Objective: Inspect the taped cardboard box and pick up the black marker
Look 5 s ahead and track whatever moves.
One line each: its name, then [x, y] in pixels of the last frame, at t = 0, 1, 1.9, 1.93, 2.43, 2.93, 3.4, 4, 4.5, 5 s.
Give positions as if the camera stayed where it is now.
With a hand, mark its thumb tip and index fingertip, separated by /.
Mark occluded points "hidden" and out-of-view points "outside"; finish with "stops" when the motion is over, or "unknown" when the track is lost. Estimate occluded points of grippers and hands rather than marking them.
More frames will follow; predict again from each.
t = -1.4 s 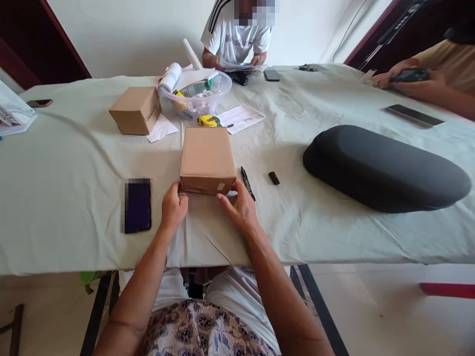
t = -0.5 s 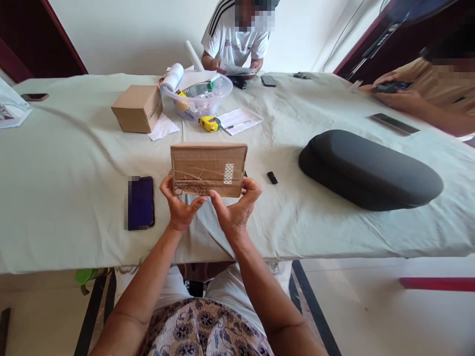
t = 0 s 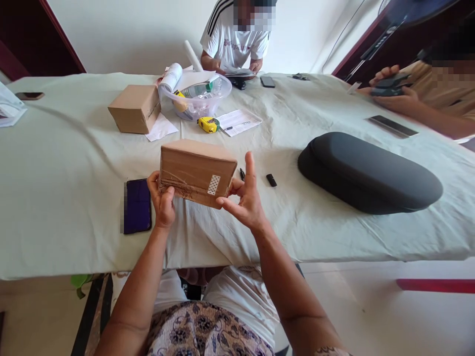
taped cardboard box: [197, 172] [204, 156] [210, 159] [209, 158] [217, 157] [216, 160] [200, 157] [212, 159] [217, 165] [214, 173]
left hand: [171, 188]/[161, 174] [206, 193]/[186, 163] [194, 194]/[189, 172] [194, 194]/[189, 173] [190, 195]/[198, 178] [187, 190]/[184, 175] [208, 202]/[169, 172] [209, 202]/[173, 172] [196, 206]/[172, 171] [189, 208]/[166, 169]
right hand: [216, 200]/[239, 154] [225, 186]/[231, 180] [236, 181]/[227, 177] [236, 180]/[228, 176] [226, 186]/[241, 174] [236, 183]/[235, 169] [212, 191]/[214, 178] [209, 201]/[221, 179] [240, 174]/[254, 161] [270, 169]/[260, 178]

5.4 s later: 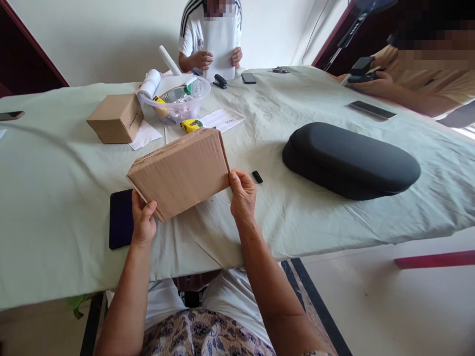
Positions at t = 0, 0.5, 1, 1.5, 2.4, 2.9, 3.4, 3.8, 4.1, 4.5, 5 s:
left hand: [153, 202]/[145, 185] [161, 197]/[160, 185] [184, 196]/[150, 186] [162, 192]/[150, 184] [169, 194]/[143, 180] [188, 199]/[147, 180] [164, 196]/[138, 186] [154, 191]/[147, 186] [157, 195]/[153, 192] [154, 193]/[151, 193] [149, 192]/[146, 190]
right hand: [231, 172]/[227, 174] [231, 174]/[227, 172] [192, 188]/[221, 165] [223, 178]/[222, 172] [223, 179]/[232, 170] [188, 195]/[215, 168] [223, 183]/[227, 166] [221, 181]/[224, 164] [219, 180]/[223, 165] [223, 179]/[223, 164] [215, 182]/[219, 164]

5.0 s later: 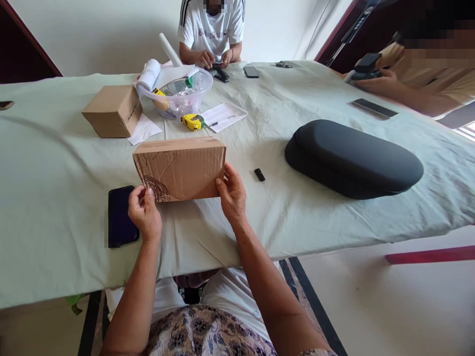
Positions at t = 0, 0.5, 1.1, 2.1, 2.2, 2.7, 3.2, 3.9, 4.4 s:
left hand: [148, 189]/[145, 187] [159, 190]/[147, 179] [187, 193]/[149, 177] [158, 188]/[142, 179] [155, 189]/[137, 179] [154, 191]/[142, 181] [164, 190]/[145, 171] [190, 212]/[166, 177] [198, 217]/[167, 179]
right hand: [218, 179]/[222, 161] [223, 178]/[227, 166] [193, 193]/[226, 161] [217, 181]/[219, 166] [212, 187]/[216, 167] [210, 198]/[211, 179] [202, 210]/[206, 181] [188, 203]/[192, 192] [226, 173]/[220, 172]

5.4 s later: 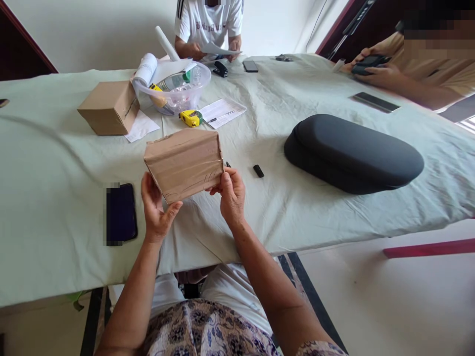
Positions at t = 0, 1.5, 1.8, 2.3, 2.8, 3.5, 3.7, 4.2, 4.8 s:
taped cardboard box: [185, 164] [185, 164] [179, 160] [178, 151] [172, 149] [173, 150] [172, 158] [188, 167] [183, 172]
left hand: [182, 205]/[147, 172] [152, 203]/[147, 189] [155, 192]/[150, 181] [164, 194]/[163, 193] [161, 194]/[161, 197] [154, 196]/[134, 189] [151, 197]/[135, 189] [163, 198]/[158, 191] [178, 200]/[157, 205]
right hand: [224, 173]/[217, 171] [226, 186]/[221, 173] [216, 175]/[212, 169] [210, 182]/[206, 180] [208, 182]/[207, 184] [186, 203]/[184, 202] [181, 214]/[177, 211] [247, 177]/[247, 169] [200, 186]/[220, 168]

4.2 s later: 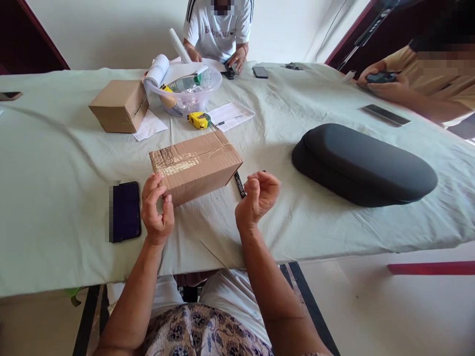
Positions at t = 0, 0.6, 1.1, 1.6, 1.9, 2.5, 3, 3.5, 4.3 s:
taped cardboard box: [195, 168] [190, 173] [190, 171] [178, 175] [176, 175] [192, 163] [195, 145] [186, 155] [189, 152]
left hand: [169, 197]/[164, 190] [184, 200]/[162, 204] [164, 198]/[158, 192] [151, 193]/[139, 177] [153, 196]/[132, 178] [164, 173]/[141, 144] [177, 166]/[172, 149] [178, 178]/[159, 152] [184, 177]/[173, 162]
right hand: [255, 181]/[255, 173] [206, 187]/[228, 171] [239, 174]/[238, 170] [230, 182]/[226, 185] [222, 188]/[227, 158] [235, 177]/[236, 191] [252, 172]/[244, 192] [212, 188]/[208, 175] [209, 170]/[222, 145]

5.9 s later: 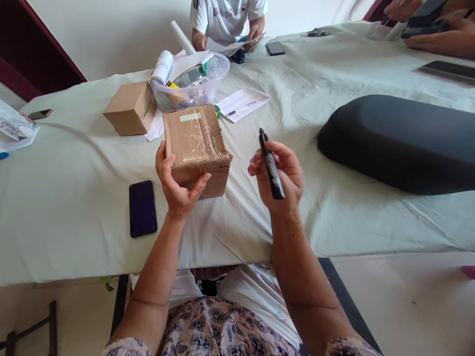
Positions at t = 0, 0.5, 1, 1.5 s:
black marker: [271, 165] [246, 203] [288, 193] [287, 169]
left hand: [210, 177]/[175, 156] [215, 180]/[176, 154] [217, 185]/[175, 155] [215, 181]/[173, 152]
right hand: [267, 159]/[261, 144] [230, 205]/[226, 190] [262, 182]/[254, 176] [275, 163]/[272, 149]

